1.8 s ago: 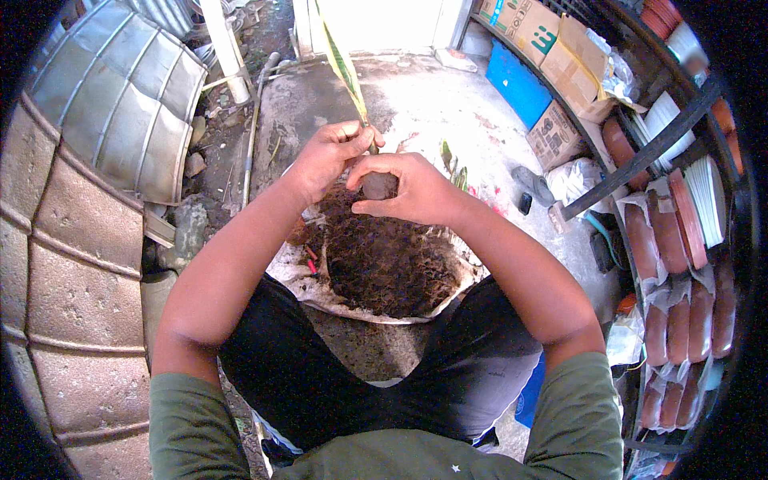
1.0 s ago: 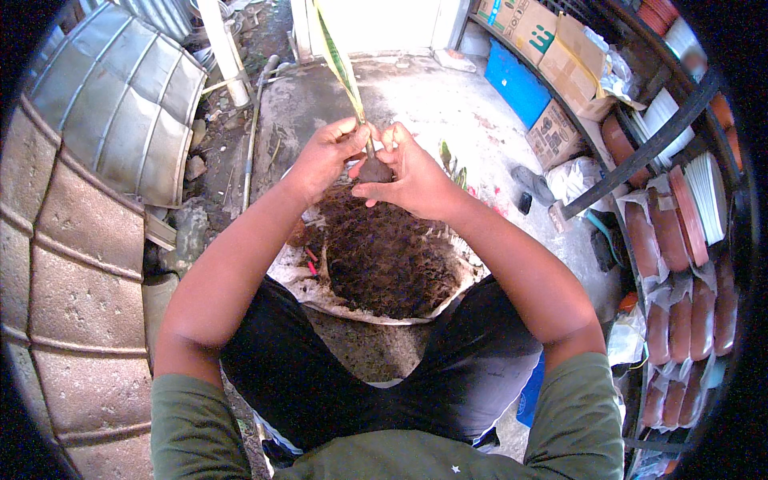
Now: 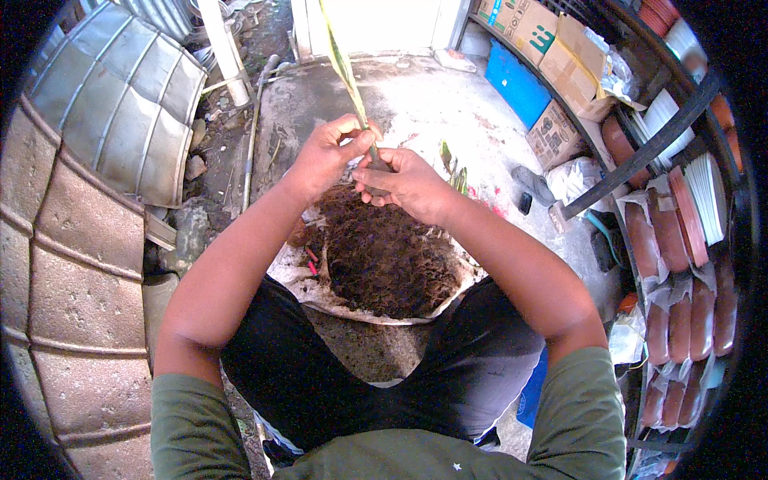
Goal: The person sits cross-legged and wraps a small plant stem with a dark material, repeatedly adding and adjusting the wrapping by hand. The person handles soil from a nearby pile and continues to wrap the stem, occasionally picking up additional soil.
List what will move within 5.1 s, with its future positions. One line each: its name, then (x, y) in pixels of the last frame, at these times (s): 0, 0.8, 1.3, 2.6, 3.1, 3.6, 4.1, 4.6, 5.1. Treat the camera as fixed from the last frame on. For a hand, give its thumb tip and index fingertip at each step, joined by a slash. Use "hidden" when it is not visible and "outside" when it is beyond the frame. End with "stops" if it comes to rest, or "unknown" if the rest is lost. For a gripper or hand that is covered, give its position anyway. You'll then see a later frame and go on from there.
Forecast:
snake plant leaf cutting with soil ball: (358, 102) (357, 104) (345, 112) (365, 107) (348, 101) (345, 101) (354, 104) (345, 99) (347, 113)
left hand: (374, 135)/(377, 140) (374, 137)/(380, 143) (374, 136)/(382, 142) (386, 146)/(384, 147) (373, 130)/(371, 130) (370, 128)/(371, 127) (371, 136)/(375, 139) (372, 132)/(371, 126) (380, 144)/(377, 137)
right hand: (358, 173)/(357, 176) (361, 163)/(358, 174) (363, 163)/(379, 183) (356, 173)/(364, 181) (363, 158)/(360, 154) (362, 160)/(377, 164) (375, 162)/(368, 166) (379, 151)/(375, 159) (399, 139)/(385, 151)

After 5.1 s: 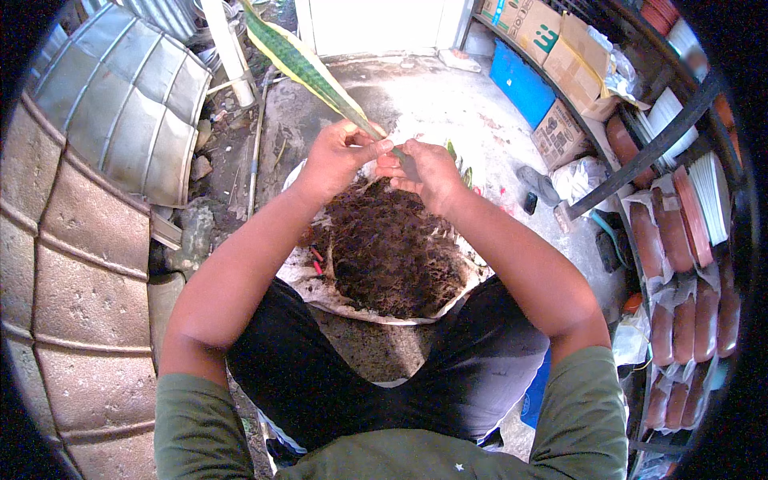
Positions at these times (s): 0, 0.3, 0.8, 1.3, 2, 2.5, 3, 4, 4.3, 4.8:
snake plant leaf cutting with soil ball: (352, 113) (344, 112) (342, 112) (342, 108) (348, 115) (347, 109) (370, 117) (366, 114) (359, 112) (358, 111)
left hand: (385, 144)/(383, 138) (377, 136)/(377, 129) (376, 132)/(378, 126) (365, 119)/(369, 127) (379, 128)/(379, 129) (376, 131)/(371, 136) (393, 145)/(385, 153) (384, 139)/(373, 148) (393, 142)/(382, 150) (392, 142)/(385, 146)
right hand: (404, 139)/(390, 151) (416, 116)/(396, 137) (440, 108)/(409, 143) (407, 120)/(388, 140) (417, 111)/(407, 152) (377, 161)/(383, 161) (369, 178)/(380, 189) (370, 176)/(375, 179) (377, 172)/(388, 174) (380, 167)/(392, 174)

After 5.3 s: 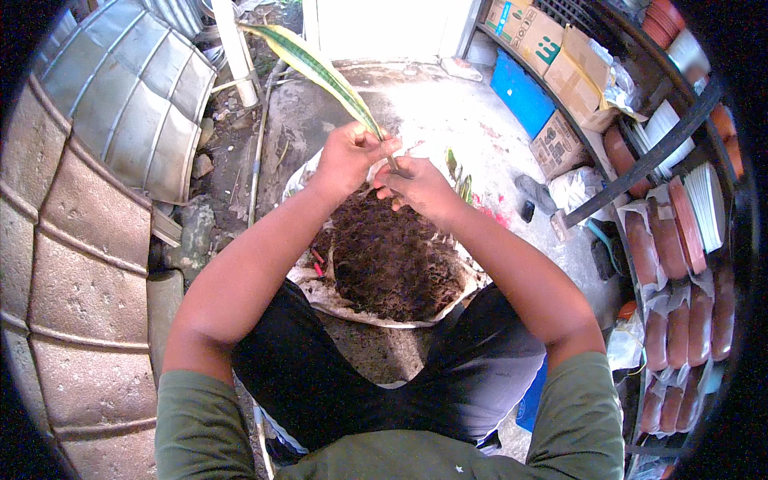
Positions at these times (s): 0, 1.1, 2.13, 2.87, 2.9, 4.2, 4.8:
snake plant leaf cutting with soil ball: (362, 114) (370, 114) (384, 121) (367, 132) (365, 134) (354, 131) (357, 115)
small clump of dark soil: hidden hidden hidden hidden hidden (405, 223) (402, 204)
left hand: (396, 144)/(389, 146) (395, 144)/(389, 148) (406, 154)/(403, 163) (383, 161)/(390, 172) (381, 160)/(388, 170) (380, 160)/(374, 154) (382, 153)/(384, 137)
right hand: (377, 177)/(381, 181) (377, 176)/(386, 188) (380, 170)/(389, 180) (411, 223)/(418, 217) (415, 225)/(424, 219) (394, 232)/(404, 230) (401, 211)/(394, 203)

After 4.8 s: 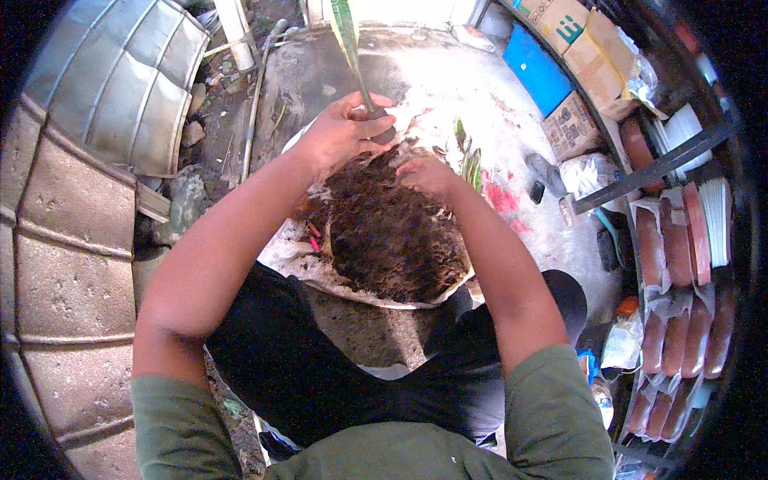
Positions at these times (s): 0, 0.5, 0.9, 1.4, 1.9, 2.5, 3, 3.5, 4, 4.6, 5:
snake plant leaf cutting with soil ball: (359, 77) (362, 62) (377, 65) (397, 62) (399, 58) (388, 56) (393, 51) (383, 49) (383, 47) (375, 49) (341, 38)
small clump of dark soil: (406, 176) (428, 125) (420, 128) (432, 117) (424, 118) hidden hidden hidden hidden hidden hidden
left hand: (388, 121)/(390, 103) (385, 101)/(394, 101) (371, 81)/(402, 103) (414, 113)/(425, 105) (411, 107)/(425, 95) (413, 111)/(420, 97) (414, 107)/(423, 90) (405, 97)/(413, 90) (407, 92)/(418, 92) (399, 91)/(411, 90) (372, 76)/(385, 83)
right hand: (404, 184)/(397, 174) (426, 142)/(421, 126) (429, 131)/(424, 118) (423, 122)/(418, 115) (430, 108)/(421, 106) (418, 105)/(408, 97) (430, 100)/(416, 91) (421, 107)/(414, 102) (425, 99)/(414, 96) (437, 96)/(426, 90) (438, 102)/(430, 96)

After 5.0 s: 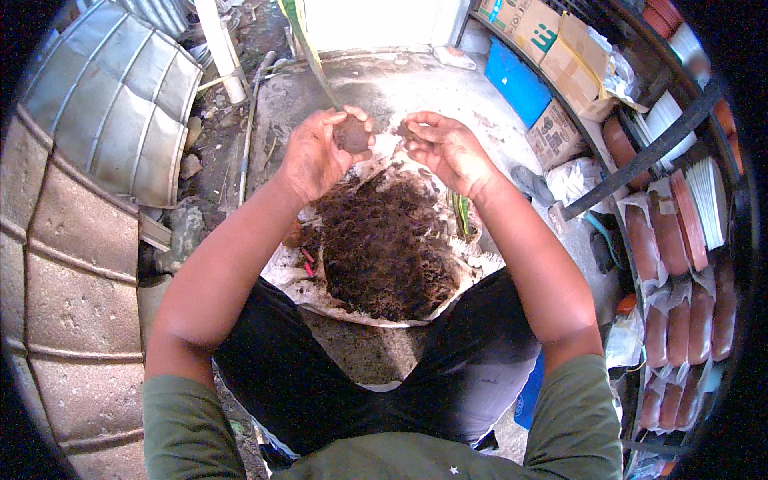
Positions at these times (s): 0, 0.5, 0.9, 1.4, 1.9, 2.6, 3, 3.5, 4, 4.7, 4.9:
snake plant leaf cutting with soil ball: (320, 77) (339, 85) (415, 102) (423, 99) (410, 110) (415, 118) (419, 119) (423, 117) (422, 118) (426, 119) (420, 118)
left hand: (350, 109)/(361, 115) (368, 119)/(365, 123) (405, 153)/(407, 161) (396, 144)/(409, 155) (391, 164)/(405, 170) (376, 167)/(405, 161) (376, 171)/(401, 170) (377, 173)/(412, 173) (380, 171)/(408, 172) (383, 174)/(414, 175) (382, 170)/(419, 171)
right hand: (413, 128)/(406, 123) (416, 158)/(412, 152) (402, 119)/(400, 130) (412, 115)/(410, 125) (399, 149)/(403, 154) (400, 155)/(400, 154) (403, 155)/(404, 157) (406, 155)/(399, 148) (404, 158)/(401, 151) (405, 162)/(403, 158) (404, 161)/(405, 158)

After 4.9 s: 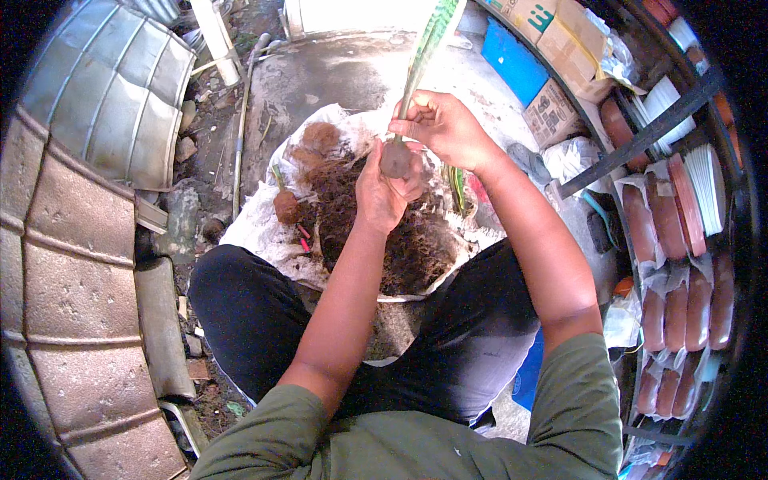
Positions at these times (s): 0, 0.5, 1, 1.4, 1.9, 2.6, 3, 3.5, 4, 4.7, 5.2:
snake plant leaf cutting with soil ball: (410, 88) (419, 86) (421, 84) (422, 86) (423, 89) (416, 90) (406, 93) (400, 98) (403, 102) (419, 95) (416, 99)
left hand: (373, 140)/(410, 140) (388, 139)/(412, 151) (384, 138)/(413, 147) (394, 146)/(411, 148) (383, 136)/(389, 134) (367, 133)/(376, 131) (370, 142)/(371, 138) (359, 153)/(366, 151) (359, 144)/(367, 148) (394, 151)/(399, 151) (393, 157)/(397, 153)
right hand: (395, 129)/(396, 127) (396, 121)/(405, 123) (395, 119)/(405, 122) (392, 122)/(407, 127) (388, 126)/(405, 135) (391, 119)/(389, 122) (380, 119)/(384, 133) (373, 134)/(375, 140) (369, 129)/(375, 140) (384, 133)/(389, 138) (381, 135)/(385, 138)

